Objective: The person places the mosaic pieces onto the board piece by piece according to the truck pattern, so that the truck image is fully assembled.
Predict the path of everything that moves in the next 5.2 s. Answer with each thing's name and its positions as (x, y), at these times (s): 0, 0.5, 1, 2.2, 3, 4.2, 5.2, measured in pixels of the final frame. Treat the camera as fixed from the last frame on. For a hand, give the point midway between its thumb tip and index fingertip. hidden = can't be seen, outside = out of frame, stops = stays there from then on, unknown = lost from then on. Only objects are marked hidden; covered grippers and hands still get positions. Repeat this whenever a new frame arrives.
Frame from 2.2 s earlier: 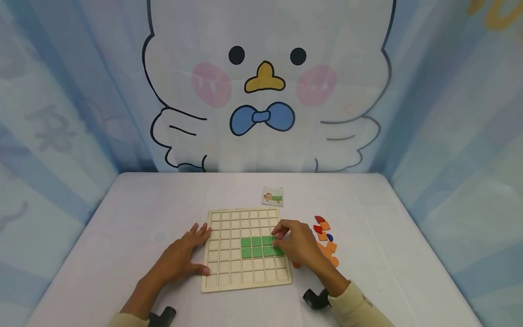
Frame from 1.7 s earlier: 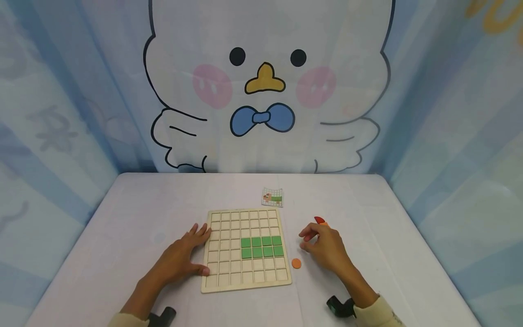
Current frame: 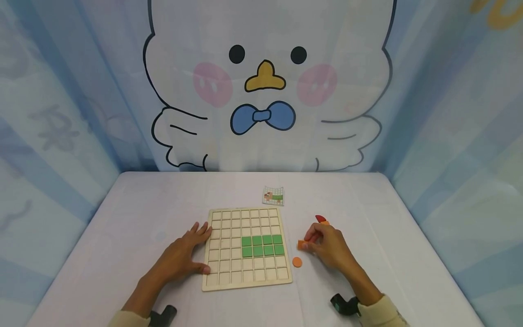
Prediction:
orange square tile: (302, 245) (286, 239) (265, 240) (236, 252) stops
right hand: (305, 241) (289, 237) (268, 237) (240, 247) (244, 249) (289, 233) (324, 221)

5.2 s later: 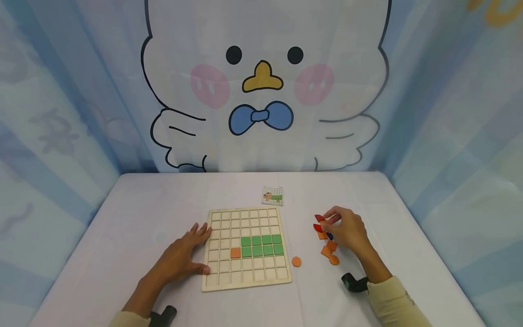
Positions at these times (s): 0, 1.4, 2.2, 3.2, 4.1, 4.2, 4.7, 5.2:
orange square tile: (325, 224) (314, 221) (288, 219) (251, 232) (235, 239) stops
right hand: (323, 221) (316, 220) (290, 219) (254, 229) (237, 237) (237, 238) (238, 240) (256, 236)

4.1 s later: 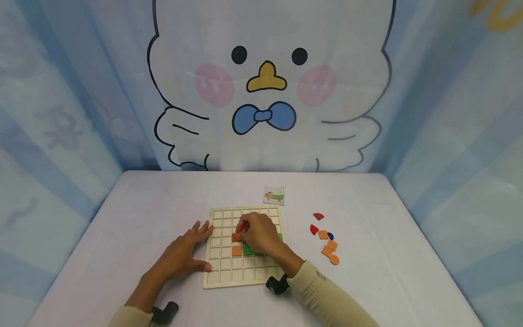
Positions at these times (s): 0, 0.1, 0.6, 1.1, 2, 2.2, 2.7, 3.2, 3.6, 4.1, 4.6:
orange square tile: (323, 235) (323, 235) (323, 235) (323, 235) hidden hidden (324, 235) (323, 234) (318, 234) (306, 232) (289, 231)
right hand: (238, 235) (239, 236) (240, 238) (257, 234) (300, 229) (310, 229) (323, 232) (324, 233) (321, 233) (310, 230) (292, 229)

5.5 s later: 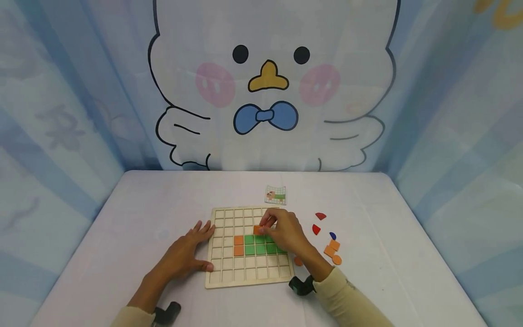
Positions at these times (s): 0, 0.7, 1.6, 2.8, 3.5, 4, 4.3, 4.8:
orange square tile: (258, 231) (240, 229) stops
red quarter-circle tile: (320, 215) (320, 215) (320, 215) hidden (320, 215) (306, 217) (293, 218) (269, 222)
right hand: (261, 227) (243, 227) (241, 228) (307, 216) (321, 215) (307, 216) (294, 217) (271, 221)

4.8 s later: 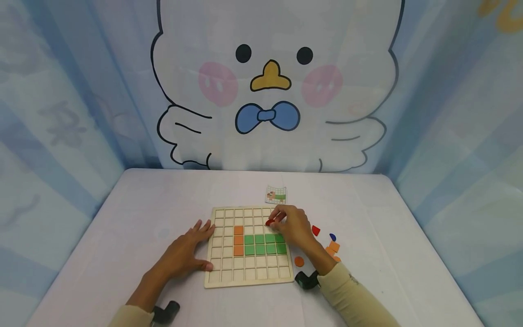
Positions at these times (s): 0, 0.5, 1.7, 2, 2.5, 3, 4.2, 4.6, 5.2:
red quarter-circle tile: (270, 222) (251, 222) (228, 229) stops
red quarter-circle tile: (316, 231) (316, 231) (316, 231) (316, 231) (316, 231) (316, 231) (315, 229) (315, 229) (304, 221)
right hand: (271, 221) (252, 222) (230, 226) (231, 228) (240, 226) (266, 223) (316, 229) (315, 231) (307, 223)

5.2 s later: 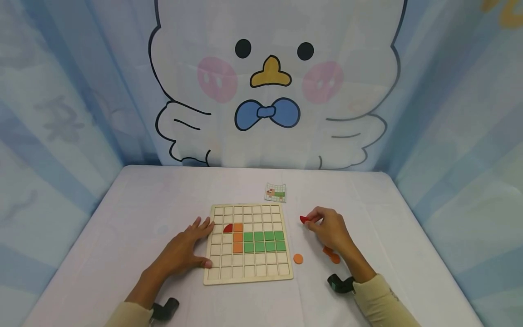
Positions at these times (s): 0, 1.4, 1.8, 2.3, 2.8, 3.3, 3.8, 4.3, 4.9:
red quarter-circle tile: (304, 219) (255, 224) (239, 227) (225, 231) (215, 235) stops
right hand: (307, 221) (257, 222) (242, 226) (230, 229) (221, 231) (221, 235) (222, 235) (230, 234) (261, 229)

